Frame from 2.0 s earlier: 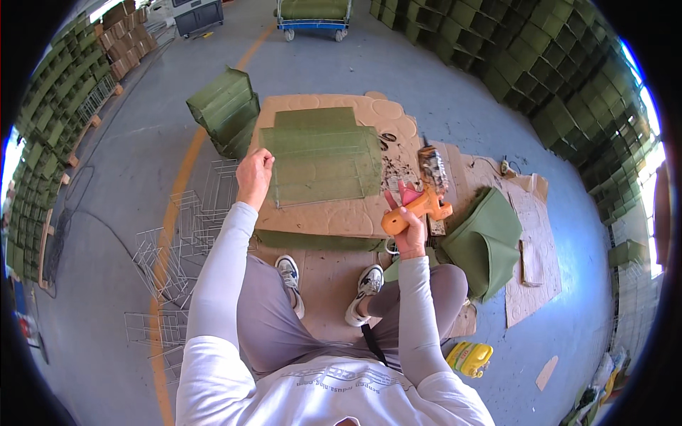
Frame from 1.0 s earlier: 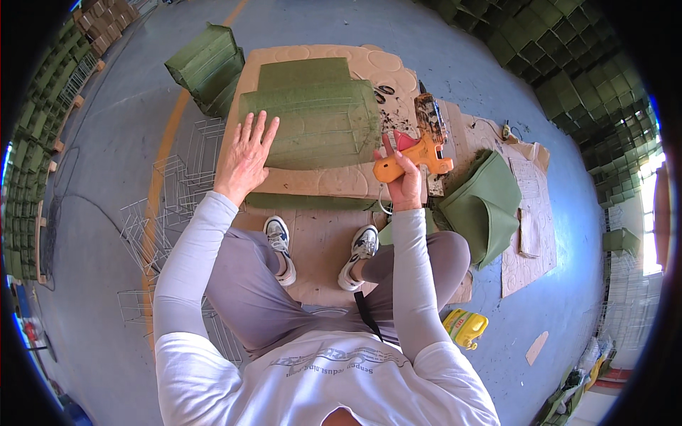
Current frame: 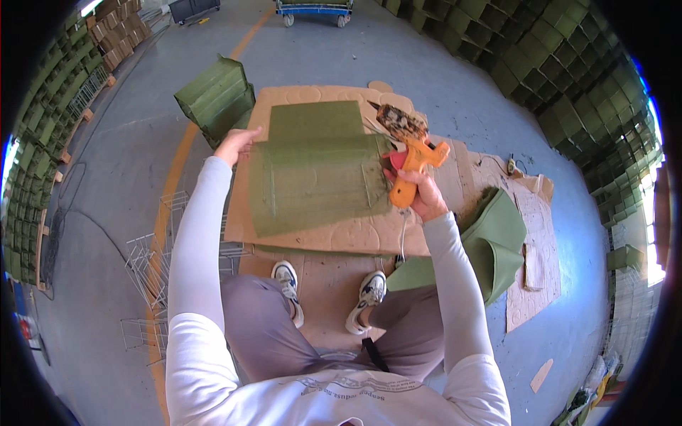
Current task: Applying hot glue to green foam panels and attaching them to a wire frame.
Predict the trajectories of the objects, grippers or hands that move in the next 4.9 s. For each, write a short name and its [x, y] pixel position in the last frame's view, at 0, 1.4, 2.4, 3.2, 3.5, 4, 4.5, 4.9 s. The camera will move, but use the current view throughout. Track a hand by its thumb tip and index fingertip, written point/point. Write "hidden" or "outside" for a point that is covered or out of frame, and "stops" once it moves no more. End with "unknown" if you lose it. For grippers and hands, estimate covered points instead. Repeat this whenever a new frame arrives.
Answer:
orange hot glue gun: [415, 149] [410, 143] [419, 137] [353, 258] [317, 247] [315, 240] stops
green foam mesh panel: [317, 165] [316, 153] [329, 151] [324, 144] [319, 143] stops
left hand: [260, 127]/[256, 136] [247, 112]/[242, 116] [282, 203]/[300, 183] [298, 177]/[294, 173] [295, 173]/[292, 169] [295, 172]/[292, 166] stops
right hand: [402, 173]/[401, 151] [403, 167]/[401, 148] [404, 151]/[404, 139] [340, 279]/[336, 268] [303, 265]/[302, 258] [299, 257]/[299, 248] stops

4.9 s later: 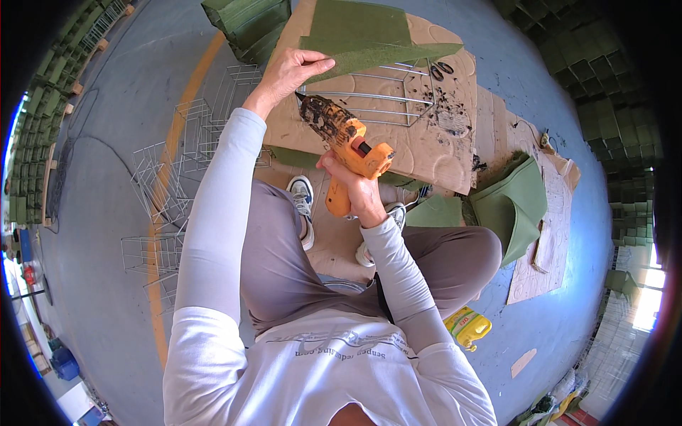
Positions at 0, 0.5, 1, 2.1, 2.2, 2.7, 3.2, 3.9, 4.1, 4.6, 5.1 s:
orange hot glue gun: [347, 142] [350, 141] [358, 143] [363, 145] [367, 146] [373, 148] [365, 146] [384, 151] stops
right hand: [325, 164]/[330, 154] [332, 159]/[332, 155] [337, 161]/[339, 155] [340, 162]/[344, 155] [345, 162]/[348, 154] [352, 163]/[354, 157] [343, 161]/[347, 156] [362, 164]/[364, 160] stops

